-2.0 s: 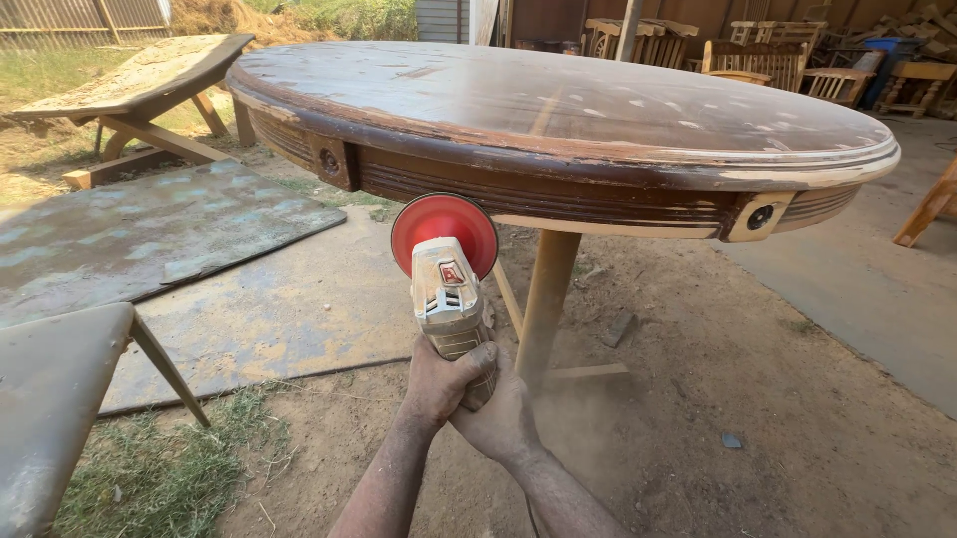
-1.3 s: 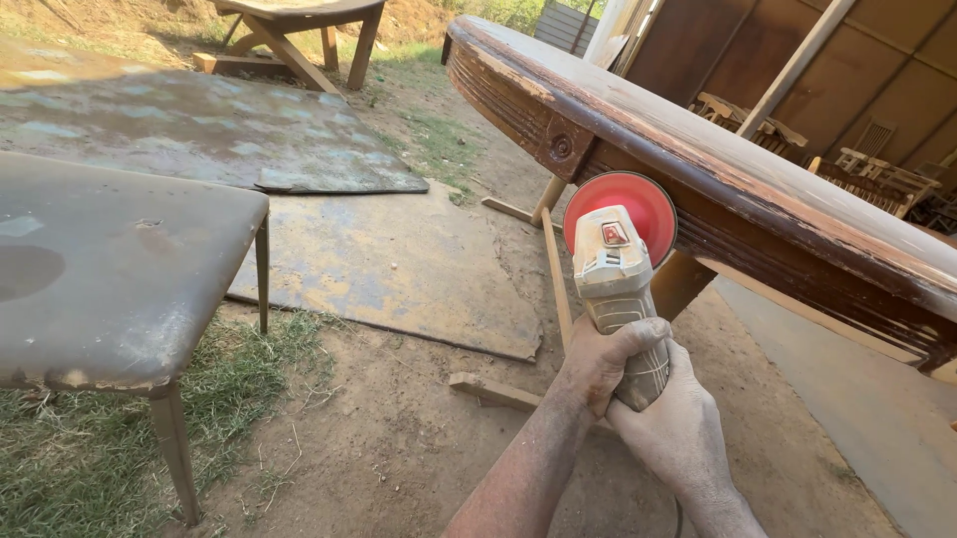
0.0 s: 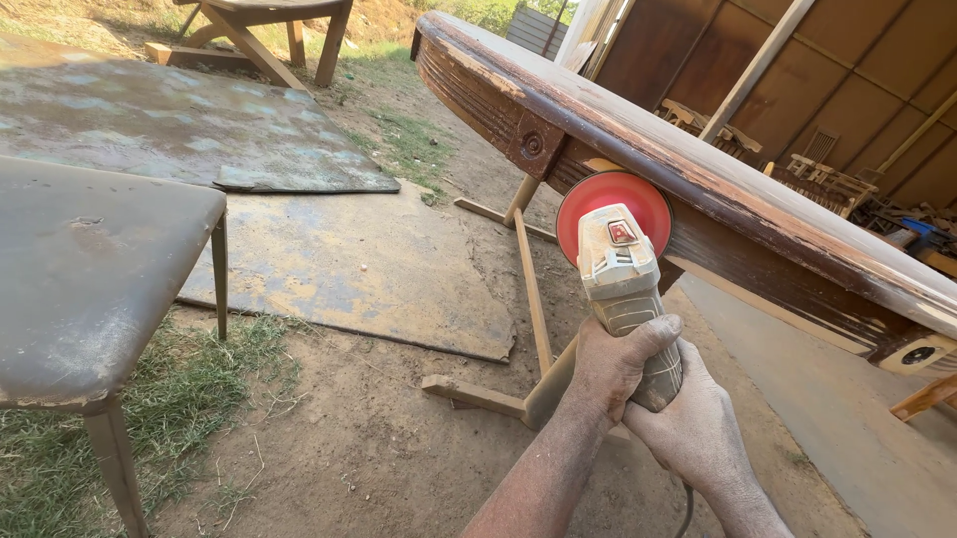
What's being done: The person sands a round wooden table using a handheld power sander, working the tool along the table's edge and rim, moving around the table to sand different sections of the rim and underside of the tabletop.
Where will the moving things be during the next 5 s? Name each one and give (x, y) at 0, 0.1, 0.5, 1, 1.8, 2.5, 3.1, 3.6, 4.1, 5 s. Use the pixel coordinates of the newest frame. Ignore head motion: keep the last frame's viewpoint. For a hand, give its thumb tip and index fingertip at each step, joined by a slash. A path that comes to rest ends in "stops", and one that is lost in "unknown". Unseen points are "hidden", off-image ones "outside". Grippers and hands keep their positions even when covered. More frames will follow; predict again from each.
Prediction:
handheld power sander with red disc: (619, 271) (625, 274) (655, 295) (721, 342) (608, 274) (715, 356) (596, 260) (597, 270) (661, 319) (624, 293)
left hand: (671, 327)/(651, 307) (678, 333)/(653, 307) (710, 363)/(683, 333) (764, 421)/(726, 375) (656, 335)/(638, 312) (763, 431)/(718, 378) (643, 310)/(630, 296) (648, 320)/(634, 305) (719, 381)/(699, 356) (680, 354)/(653, 324)
right hand: (611, 402)/(661, 351) (616, 405)/(666, 357) (635, 423)/(682, 392) (667, 456)/(710, 419) (595, 403)/(652, 350) (667, 463)/(715, 430) (589, 386)/(648, 330) (595, 396)/(651, 342) (663, 444)/(710, 403) (620, 416)/(661, 377)

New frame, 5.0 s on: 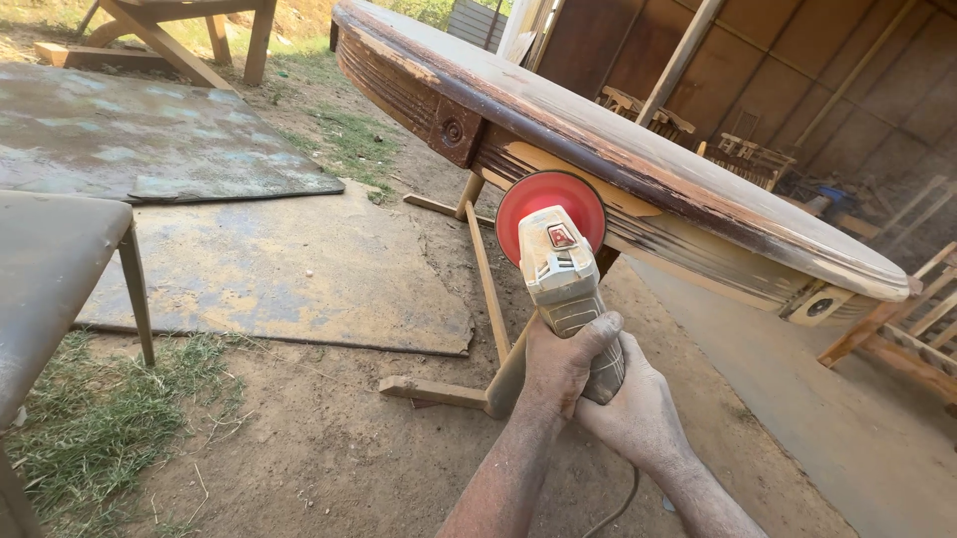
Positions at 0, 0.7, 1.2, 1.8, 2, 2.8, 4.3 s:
handheld power sander with red disc: (559, 272) (664, 326) (695, 354) (698, 356) (687, 353) (543, 310) (504, 304)
left hand: (612, 324)/(589, 299) (713, 395)/(677, 364) (736, 427)/(694, 384) (729, 435)/(688, 387) (714, 430)/(675, 381) (583, 376)/(564, 353) (539, 369)/(524, 344)
right hand: (564, 391)/(601, 350) (628, 436)/(656, 409) (629, 459)/(656, 425) (612, 449)/(634, 419) (598, 443)/(628, 409) (509, 414)/(548, 367) (475, 405)/(517, 359)

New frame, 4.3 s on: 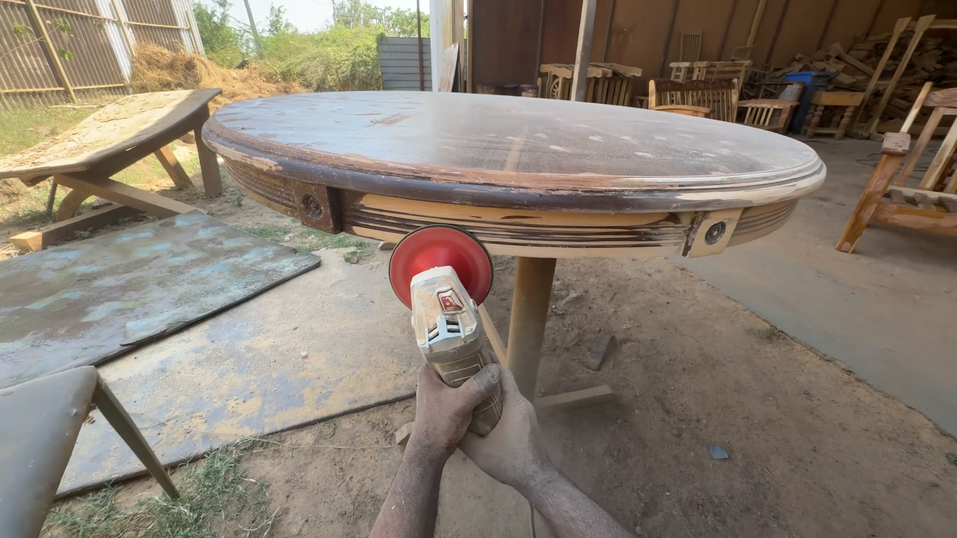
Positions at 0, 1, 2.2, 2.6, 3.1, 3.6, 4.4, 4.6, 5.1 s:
handheld power sander with red disc: (447, 321) (585, 326) (418, 278) (412, 279) (445, 289) (579, 336) (682, 284) (699, 276) (606, 296)
left hand: (494, 371)/(481, 350) (621, 393)/(586, 359) (462, 313)/(466, 302) (453, 309)/(466, 301) (490, 324)/(490, 311) (622, 404)/(591, 368) (716, 364)/(663, 321) (730, 357)/(670, 324) (645, 373)/(600, 336)
right hand: (450, 426)/(482, 367) (543, 434)/(568, 390) (446, 389)/(486, 312) (459, 392)/(483, 312) (473, 402)/(511, 329) (547, 449)/(585, 387) (600, 400)/(617, 362) (618, 388)/(632, 353) (531, 424)/(561, 378)

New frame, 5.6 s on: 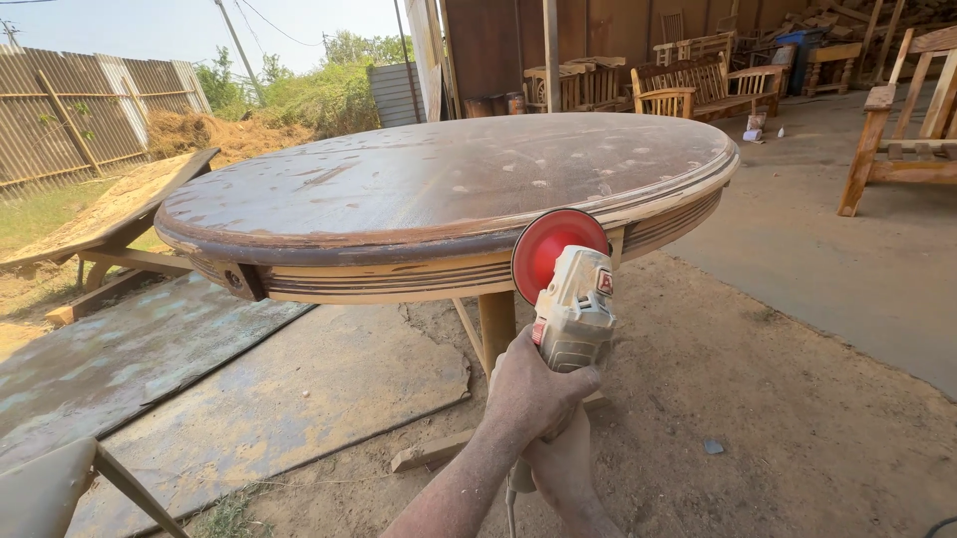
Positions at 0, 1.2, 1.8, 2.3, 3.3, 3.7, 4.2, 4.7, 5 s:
handheld power sander with red disc: (573, 305) (430, 328) (272, 337) (287, 311) (284, 317) (403, 323) (537, 306) (340, 336) (438, 330)
left hand: (589, 380)/(559, 344) (456, 394)/(443, 368) (309, 378)/(321, 361) (322, 347)/(337, 336) (327, 349)/(342, 339) (437, 371)/(441, 355) (558, 378)/(537, 341) (386, 379)/(389, 362) (466, 389)/(458, 366)
right hand: (505, 427)/(536, 384) (399, 449)/(441, 391) (279, 452)/(326, 374) (297, 426)/(348, 343) (310, 429)/(356, 356) (412, 439)/(458, 373) (517, 443)/(546, 381) (353, 448)/(390, 382) (431, 446)/(468, 386)

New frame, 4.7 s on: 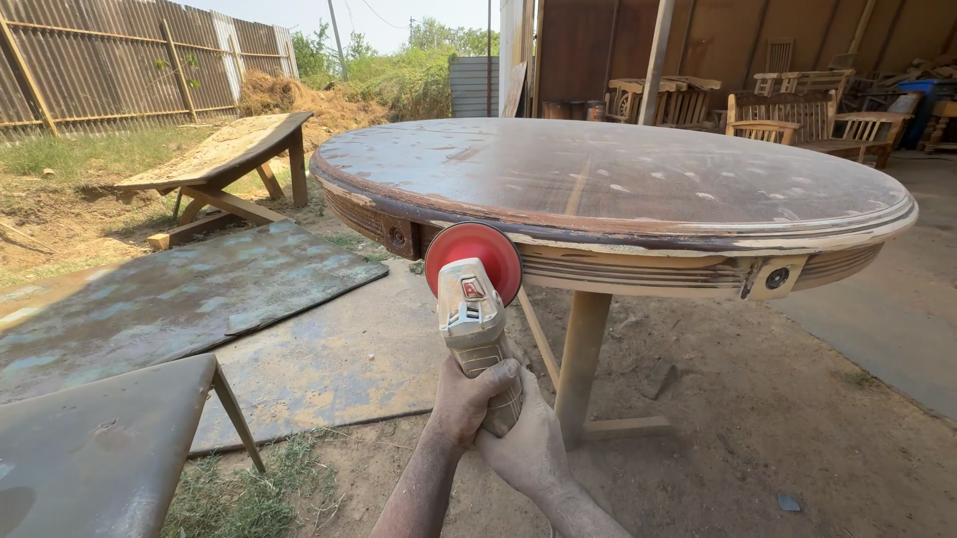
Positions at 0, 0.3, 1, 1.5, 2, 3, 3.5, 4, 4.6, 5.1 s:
handheld power sander with red disc: (473, 315) (562, 329) (526, 337) (680, 354) (702, 347) (621, 504) (765, 508) (769, 523) (658, 521) (553, 477)
left hand: (519, 367)/(514, 351) (597, 394)/(581, 368) (580, 401)/(565, 383) (739, 429)/(692, 389) (765, 424)/(716, 393) (715, 486)/(659, 474) (942, 512)/(848, 519) (910, 532)/(810, 524) (779, 535)/(699, 522) (627, 494)/(581, 493)
right hand: (471, 427)/(507, 370) (535, 441)/(575, 390) (516, 467)/(555, 410) (633, 487)/(659, 417) (649, 483)/(671, 405) outside/(617, 528) outside outside outside outside

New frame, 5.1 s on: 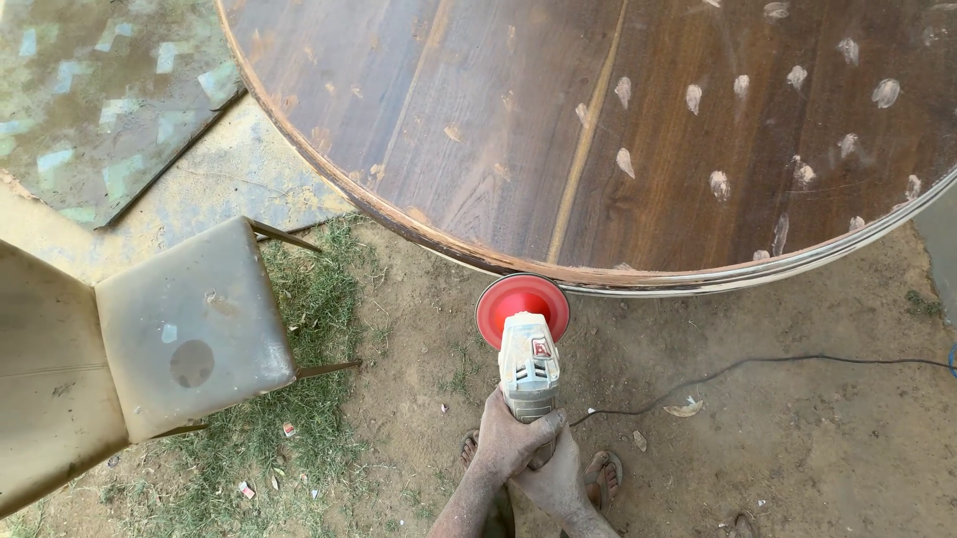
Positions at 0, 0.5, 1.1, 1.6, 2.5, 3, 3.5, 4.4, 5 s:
handheld power sander with red disc: (528, 362) (447, 321) (386, 285) (430, 308) (540, 351) (611, 367) (675, 365) (621, 367) (538, 349)
left hand: (559, 418)/(540, 388) (482, 372)/(477, 356) (423, 324)/(427, 313) (471, 350)/(471, 342) (590, 403)/(570, 394) (667, 424)/(634, 397) (739, 432)/(697, 398) (674, 432)/(639, 400) (586, 405)/(559, 384)
right hand: (503, 463)/(534, 416) (445, 420)/(478, 372) (404, 389)/(437, 326) (443, 418)/(479, 351) (554, 471)/(573, 420) (608, 485)/(635, 424) (656, 484)/(673, 430) (603, 493)/(631, 435) (533, 475)/(565, 416)

